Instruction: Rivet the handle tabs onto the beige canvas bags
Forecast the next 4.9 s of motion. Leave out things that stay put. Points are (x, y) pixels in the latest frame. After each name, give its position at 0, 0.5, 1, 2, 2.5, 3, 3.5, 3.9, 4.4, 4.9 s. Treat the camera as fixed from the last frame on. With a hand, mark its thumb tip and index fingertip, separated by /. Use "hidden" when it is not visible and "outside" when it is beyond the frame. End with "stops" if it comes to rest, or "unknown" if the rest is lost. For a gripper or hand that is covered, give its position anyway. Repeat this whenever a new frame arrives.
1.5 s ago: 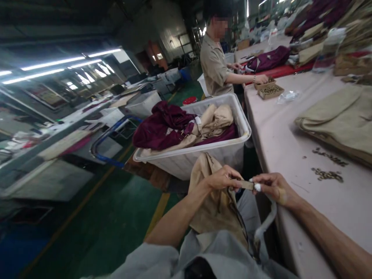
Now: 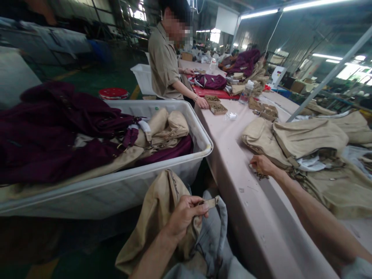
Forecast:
beige canvas bag with white-wrapped handle: (160, 217) (158, 225) (156, 222) (155, 206) (171, 229) (170, 231) (174, 234) (174, 235) (172, 237) (171, 238)
left hand: (209, 208)/(208, 213) (210, 212)/(211, 216) (207, 209)/(207, 211) (208, 212)/(203, 212) (210, 214)/(210, 208) (210, 215)/(210, 207) (215, 218)/(212, 209) (211, 215)/(214, 210) (212, 221)/(210, 218) (216, 231)/(214, 229)

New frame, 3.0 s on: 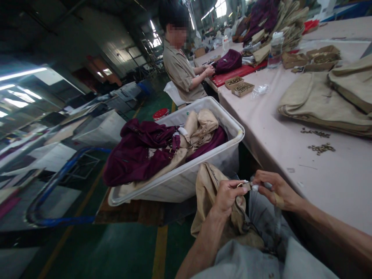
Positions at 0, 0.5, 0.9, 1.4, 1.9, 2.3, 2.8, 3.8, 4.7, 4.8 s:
beige canvas bag with white-wrapped handle: (216, 203) (220, 205) (219, 206) (218, 207) (217, 208) (214, 197) (214, 195) (217, 207) (214, 208) (214, 208)
left hand: (249, 191)/(249, 184) (254, 193)/(252, 185) (248, 191)/(251, 186) (249, 195)/(249, 193) (256, 204)/(255, 203) (249, 189)/(248, 193) (251, 187)/(251, 191) (257, 198)/(259, 199) stops
right hand: (257, 187)/(256, 189) (258, 189)/(260, 190) (259, 189)/(258, 187) (261, 193)/(255, 187) (257, 192)/(260, 192) (281, 162)/(279, 160) (317, 150)/(317, 153) (313, 158)/(315, 160) (262, 196)/(260, 198) (262, 195)/(260, 197)

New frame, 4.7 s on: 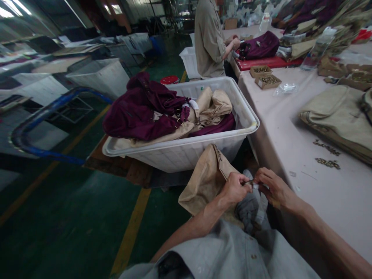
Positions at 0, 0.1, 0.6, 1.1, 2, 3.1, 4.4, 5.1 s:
beige canvas bag with white-wrapped handle: (208, 184) (208, 185) (210, 186) (210, 186) (218, 204) (257, 213) (221, 205) (233, 203)
left hand: (252, 189)/(253, 189) (252, 189)/(254, 190) (254, 192)/(255, 189) (253, 195)/(249, 181) (224, 158)/(222, 151) (251, 142)/(235, 123) (165, 141)/(161, 142) (257, 187)/(257, 182)
right hand: (259, 186)/(257, 187) (259, 185)/(258, 187) (259, 188)/(257, 183) (259, 191)/(253, 186) (260, 197)/(253, 192) (322, 162)/(316, 150) (272, 173)/(261, 169) (273, 182)/(265, 192)

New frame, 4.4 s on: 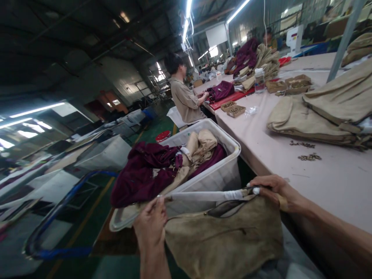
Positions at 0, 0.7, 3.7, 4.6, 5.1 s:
beige canvas bag with white-wrapped handle: (224, 239) (238, 233) (228, 237) (224, 235) (225, 237)
left hand: (165, 194)/(163, 196) (253, 207)/(253, 202) (251, 215)/(251, 208) (252, 207)/(251, 201) (252, 207)/(251, 202)
right hand: (256, 190)/(248, 189) (260, 198)/(262, 209) (314, 154)/(322, 155) (260, 203)/(252, 203) (264, 204)/(257, 204)

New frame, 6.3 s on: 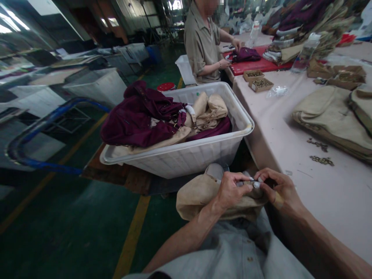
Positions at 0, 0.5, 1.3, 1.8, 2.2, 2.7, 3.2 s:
beige canvas bag with white-wrapped handle: (214, 200) (209, 194) (217, 185) (218, 181) (220, 179) (221, 192) (219, 192)
left hand: (253, 189)/(254, 182) (241, 181)/(243, 177) (250, 177)/(250, 182) unknown
right hand: (259, 184)/(262, 186) (261, 187)/(260, 190) (300, 156)/(297, 154) (323, 154)/(327, 157) (324, 151)/(321, 154) (280, 171)/(277, 172) (277, 175)/(277, 178)

